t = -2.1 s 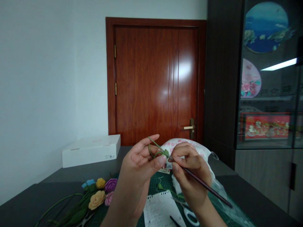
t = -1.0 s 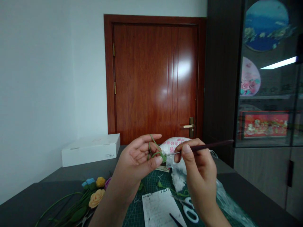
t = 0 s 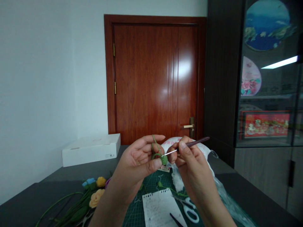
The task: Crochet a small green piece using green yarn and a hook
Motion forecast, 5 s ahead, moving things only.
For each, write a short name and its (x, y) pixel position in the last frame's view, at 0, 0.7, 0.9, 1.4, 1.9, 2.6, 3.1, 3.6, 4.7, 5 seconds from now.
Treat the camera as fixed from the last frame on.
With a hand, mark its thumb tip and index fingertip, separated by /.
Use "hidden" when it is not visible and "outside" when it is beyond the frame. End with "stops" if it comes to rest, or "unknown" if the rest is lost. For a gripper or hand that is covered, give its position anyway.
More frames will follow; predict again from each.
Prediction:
dark-handled crochet hook: (187, 145) (204, 172) (199, 166) (205, 167) (199, 157) (204, 181) (202, 147) (214, 158) (203, 190) (202, 190)
left hand: (165, 162)/(164, 139) (167, 158)/(159, 130) (168, 160)/(157, 128) (167, 157)/(158, 131) (166, 154)/(156, 131) (169, 154)/(157, 132) (167, 155)/(157, 133) (166, 155)/(156, 132) (164, 151)/(156, 133) (166, 154)/(158, 133)
right hand: (181, 141)/(180, 153) (173, 159)/(176, 160) (177, 158)/(176, 158) (182, 157)/(181, 158) (183, 151)/(183, 154) (183, 163)/(183, 160) (192, 149)/(188, 152) (189, 158)/(184, 158) (174, 164)/(172, 164) (174, 163)/(171, 164)

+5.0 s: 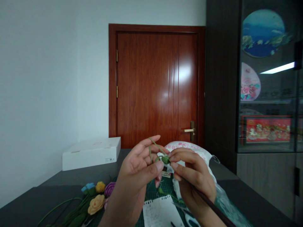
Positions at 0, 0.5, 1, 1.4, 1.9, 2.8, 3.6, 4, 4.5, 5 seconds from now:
dark-handled crochet hook: (203, 196) (203, 190) (204, 174) (179, 152) (198, 168) (181, 151) (178, 151) (187, 155) (188, 149) (176, 166)
small green crochet piece with yarn: (165, 160) (169, 162) (162, 158) (166, 168) (171, 169) (169, 163) (168, 161) (165, 161) (162, 159) (159, 161)
left hand: (167, 160)/(160, 138) (175, 165)/(162, 137) (164, 158)/(155, 135) (168, 169)/(161, 137) (174, 170)/(171, 143) (172, 163)/(164, 143) (171, 163)/(164, 144) (170, 163)/(168, 148) (166, 162)/(161, 156) (161, 165)/(162, 154)
right hand: (175, 169)/(172, 170) (177, 171)/(176, 170) (178, 163)/(174, 163) (174, 148)/(175, 160) (183, 168)/(180, 168) (174, 149)/(171, 153) (170, 150)/(169, 155) (177, 150)/(178, 156) (178, 143)/(180, 152) (160, 159)/(162, 156)

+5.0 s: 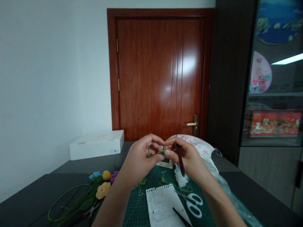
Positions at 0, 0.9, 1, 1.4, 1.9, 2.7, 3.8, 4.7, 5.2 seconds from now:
dark-handled crochet hook: (180, 156) (181, 152) (180, 153) (182, 156) (186, 162) (185, 160) stops
left hand: (165, 156)/(165, 146) (161, 149)/(159, 144) (165, 154)/(162, 146) (167, 158)/(160, 152) (164, 156)/(161, 157) (167, 153)/(164, 154) (168, 153)/(165, 159) (168, 153)/(166, 155) (169, 155)/(164, 154)
right hand: (164, 150)/(165, 147) (164, 148)/(167, 145) (163, 150)/(167, 146) (162, 152)/(165, 148) (166, 154)/(164, 149) (165, 157)/(167, 158) (166, 156)/(165, 156) (166, 156)/(167, 156) (165, 156)/(167, 157)

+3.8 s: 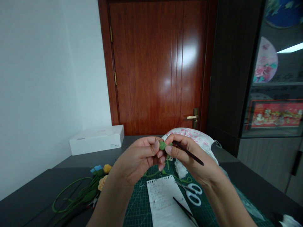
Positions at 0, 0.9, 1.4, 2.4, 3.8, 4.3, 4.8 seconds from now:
left hand: (167, 146)/(165, 153) (167, 146)/(165, 148) stops

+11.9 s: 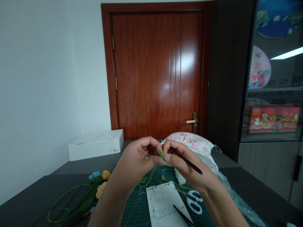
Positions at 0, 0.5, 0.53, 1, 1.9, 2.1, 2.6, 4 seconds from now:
dark-handled crochet hook: (183, 158) (183, 157) (183, 157) (183, 157) (182, 157) (181, 159) (194, 153) (178, 140)
small green crochet piece with yarn: (161, 154) (162, 155) (162, 155) (162, 154) (162, 154) (161, 153) (157, 149) (168, 146)
left hand: (168, 161)/(162, 155) (166, 159)/(161, 153) (167, 159)/(161, 153) (165, 160)/(161, 153) (166, 160)/(161, 154) (166, 159)/(160, 154) (163, 152)/(157, 151) (138, 139)/(132, 126)
right hand: (162, 157)/(166, 159) (163, 157)/(166, 158) (163, 157)/(166, 158) (162, 157)/(165, 158) (162, 156)/(165, 157) (163, 153)/(163, 157) (179, 140)/(177, 149) (177, 134)/(174, 137)

